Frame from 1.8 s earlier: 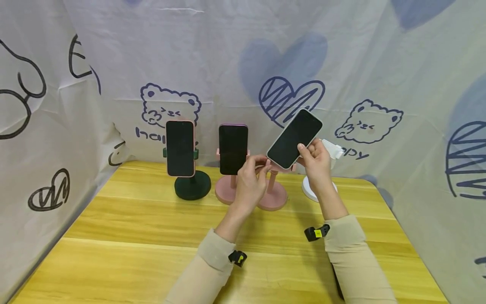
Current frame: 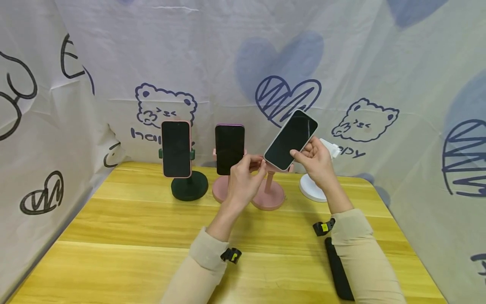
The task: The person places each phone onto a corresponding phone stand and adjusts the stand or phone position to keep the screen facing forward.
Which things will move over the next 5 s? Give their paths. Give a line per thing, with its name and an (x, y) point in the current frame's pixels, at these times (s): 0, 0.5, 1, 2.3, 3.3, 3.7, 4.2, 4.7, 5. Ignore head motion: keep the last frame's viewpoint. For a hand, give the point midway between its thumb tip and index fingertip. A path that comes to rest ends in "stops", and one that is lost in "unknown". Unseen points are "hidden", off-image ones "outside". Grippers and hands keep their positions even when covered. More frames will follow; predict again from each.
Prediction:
white-cased phone: (291, 140) (290, 141) (287, 142) (281, 142) (281, 142) (281, 143) (281, 145) (279, 152) (278, 160)
right hand: (289, 146) (289, 146) (287, 146) (291, 128) (292, 132) (291, 133) (290, 136) (288, 143) (288, 149)

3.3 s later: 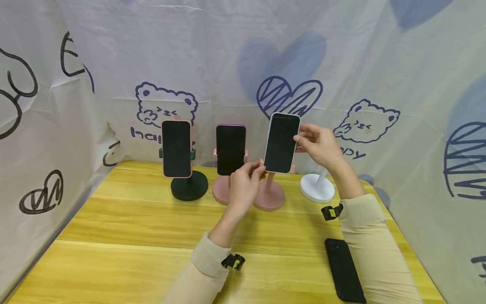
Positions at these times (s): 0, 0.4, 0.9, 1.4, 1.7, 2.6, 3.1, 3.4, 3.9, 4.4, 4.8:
white-cased phone: (282, 143) (282, 143) (281, 146) (280, 153) (278, 160) stops
right hand: (293, 133) (292, 134) (291, 137) (289, 144) (288, 150) (293, 145) (325, 147) (329, 153) (328, 155) (327, 157) (321, 161)

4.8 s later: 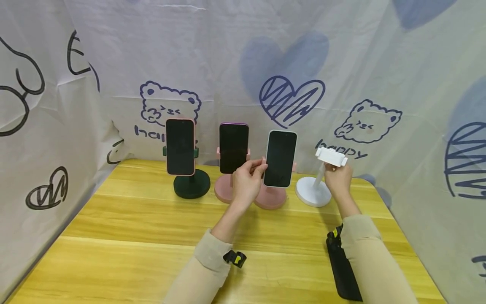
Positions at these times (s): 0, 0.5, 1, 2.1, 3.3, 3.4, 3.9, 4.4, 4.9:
white phone stand: (322, 173) (319, 184) stops
left hand: (262, 163) (263, 163) (263, 161) (313, 164) stops
right hand: (323, 160) (320, 170) (319, 173) (321, 174) (334, 169) (334, 169) (335, 170) (337, 181) (324, 211)

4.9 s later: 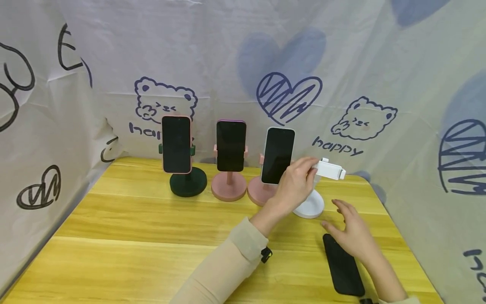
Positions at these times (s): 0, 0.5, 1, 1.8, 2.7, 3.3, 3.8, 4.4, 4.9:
black phone: (344, 265) (344, 266) (343, 267) (333, 256) (309, 220) (291, 204) (280, 196) (272, 182) (265, 180)
left hand: (313, 164) (312, 164) (312, 164) (311, 164) (293, 178) (276, 189) (264, 189) (244, 172) (235, 163)
right hand: (321, 208) (316, 232) (318, 239) (310, 227) (295, 205) (276, 193) (266, 190) (271, 184) (263, 189)

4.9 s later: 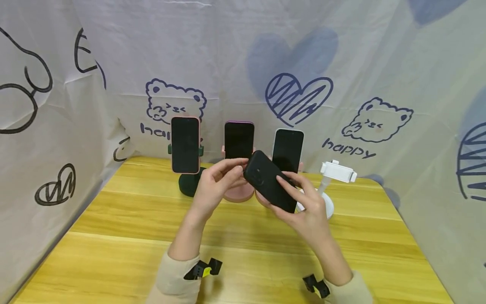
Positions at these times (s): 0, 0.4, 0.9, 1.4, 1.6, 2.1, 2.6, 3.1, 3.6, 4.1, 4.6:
black phone: (273, 182) (264, 192) (256, 189) (259, 190) (261, 191) (264, 192) (270, 189) (270, 193) (275, 191) (300, 181) (335, 167)
left hand: (243, 164) (248, 166) (249, 169) (257, 172) (259, 173) (255, 168) (257, 178) (261, 180) (264, 176) (270, 166) (293, 161)
right hand: (271, 191) (264, 196) (260, 198) (263, 196) (264, 194) (268, 192) (275, 189) (271, 190) (276, 189) (299, 184) (330, 172)

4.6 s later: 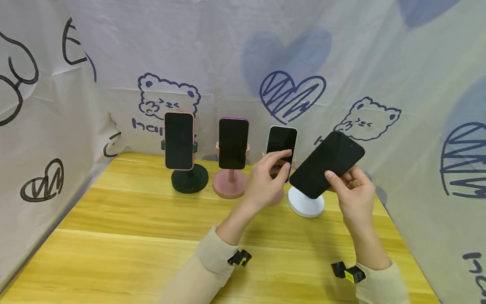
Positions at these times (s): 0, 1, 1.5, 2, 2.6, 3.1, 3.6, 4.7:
black phone: (327, 165) (354, 140) (349, 144) (347, 144) (347, 145) (345, 146) (338, 149) (336, 149)
white phone stand: (308, 201) (317, 183) (317, 183) (317, 182) (316, 183) (316, 184) (316, 184) (313, 188)
left hand: (286, 159) (314, 163) (312, 163) (310, 163) (309, 164) (309, 162) (309, 162) (310, 167)
right hand: (322, 169) (348, 146) (347, 154) (342, 149) (341, 149) (343, 154) (334, 150) (340, 139)

